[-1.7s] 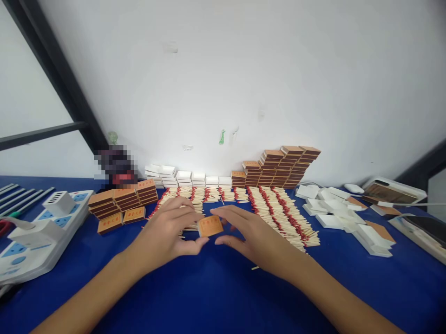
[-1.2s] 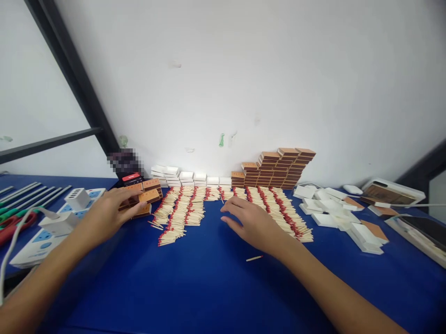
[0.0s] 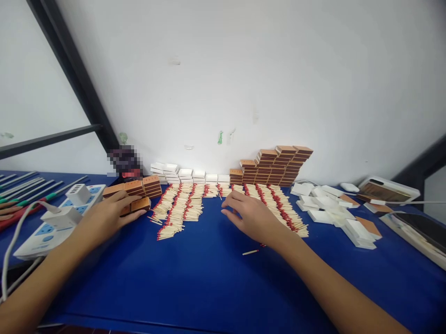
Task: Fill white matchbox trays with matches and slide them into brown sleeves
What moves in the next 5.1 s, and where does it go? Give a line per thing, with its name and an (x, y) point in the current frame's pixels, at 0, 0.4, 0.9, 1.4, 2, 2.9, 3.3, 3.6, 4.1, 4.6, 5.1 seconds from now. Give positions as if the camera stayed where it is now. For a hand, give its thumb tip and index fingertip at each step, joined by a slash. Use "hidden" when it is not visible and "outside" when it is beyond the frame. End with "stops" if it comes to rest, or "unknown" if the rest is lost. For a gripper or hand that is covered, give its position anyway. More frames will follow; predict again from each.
brown matchbox: (133, 202) (127, 206) (121, 207) (124, 209) (122, 208) (120, 208) (119, 208) (121, 208) (124, 207) stops
white matchbox tray: hidden hidden hidden hidden hidden hidden hidden hidden (166, 168) (218, 218) (216, 229)
red-tipped match: (250, 252) (250, 252) (250, 252) (250, 252) (250, 252) (250, 252) (250, 252) (250, 252) (250, 252) (250, 253) (232, 218)
right hand: (226, 210)/(223, 210) (226, 209)/(224, 211) (226, 210)/(224, 212) (226, 210)/(224, 211) (226, 210)/(224, 211) (228, 209)/(226, 211) (228, 209)/(227, 212) (228, 209)/(226, 211) (231, 204)/(230, 207) (261, 251)/(257, 245) (235, 222)/(235, 222)

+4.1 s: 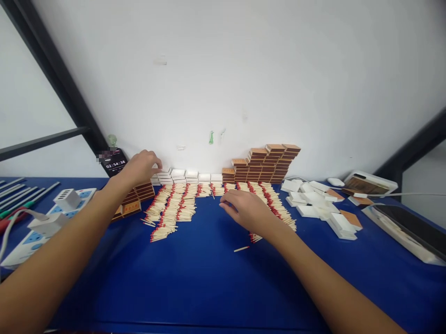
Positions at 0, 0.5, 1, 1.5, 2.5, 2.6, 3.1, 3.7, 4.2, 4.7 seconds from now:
white matchbox tray: (157, 171) (209, 219) (209, 229) (211, 230) (210, 229) (210, 229) (209, 226) (210, 227) (210, 227) (208, 224)
red-tipped match: (242, 249) (241, 250) (223, 218) (231, 197) hidden hidden hidden hidden hidden hidden
left hand: (165, 166)/(160, 169) (209, 221)/(206, 223) (208, 236)/(209, 224) (209, 237)/(209, 228) (210, 239)/(208, 223) (209, 241)/(207, 223) (207, 233)/(202, 225) (208, 235)/(204, 225) (209, 235)/(204, 225) (206, 232)/(203, 223)
right hand: (223, 204)/(222, 207) (251, 248)/(247, 242) (226, 221)/(226, 221) (231, 194)/(233, 196) (235, 196)/(237, 200) (235, 196)/(237, 201) (217, 222)/(218, 227) (218, 210)/(219, 213) (223, 197)/(223, 199) (226, 198)/(228, 202)

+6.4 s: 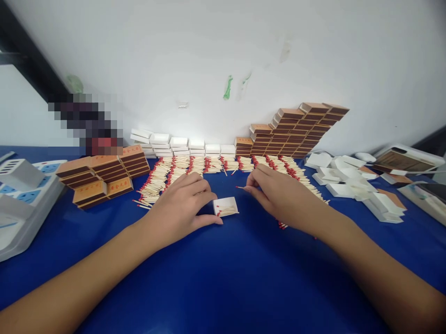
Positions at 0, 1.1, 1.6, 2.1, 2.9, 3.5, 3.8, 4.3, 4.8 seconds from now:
right hand: (247, 188)/(251, 194) (231, 207)/(232, 211) (246, 193)/(252, 198) (239, 172)/(238, 173) (236, 180)/(237, 184) (233, 189)/(236, 195) (242, 181)/(243, 185) (243, 175)/(246, 177) (239, 178)/(242, 183)

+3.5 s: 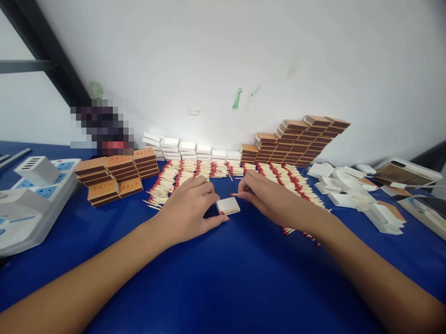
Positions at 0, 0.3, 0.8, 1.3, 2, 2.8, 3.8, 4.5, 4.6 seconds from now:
right hand: (240, 193)/(242, 200) (248, 186)/(249, 190) (249, 181)/(251, 183) (245, 183)/(248, 188) (249, 179)/(250, 183) (247, 176)/(248, 182) (242, 176)/(243, 181) (244, 179)/(247, 183) (243, 180)/(247, 184)

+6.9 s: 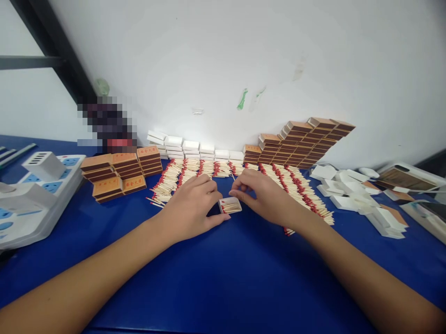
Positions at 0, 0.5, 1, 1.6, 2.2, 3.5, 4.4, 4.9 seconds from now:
right hand: (231, 195)/(234, 198) (229, 202)/(231, 206) (237, 179)/(244, 182) (239, 176)/(243, 181) (250, 179)/(251, 181) (234, 203)/(236, 209) (246, 178)/(246, 181) (238, 196)/(237, 203)

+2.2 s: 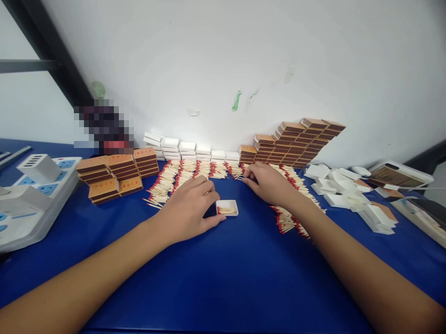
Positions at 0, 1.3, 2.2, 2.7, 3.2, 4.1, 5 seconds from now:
right hand: (246, 179)/(247, 181) (230, 203)/(232, 208) (242, 178)/(242, 181) (233, 196)/(232, 203) (225, 203)/(225, 209) (243, 181)/(245, 184) (230, 202)/(229, 210)

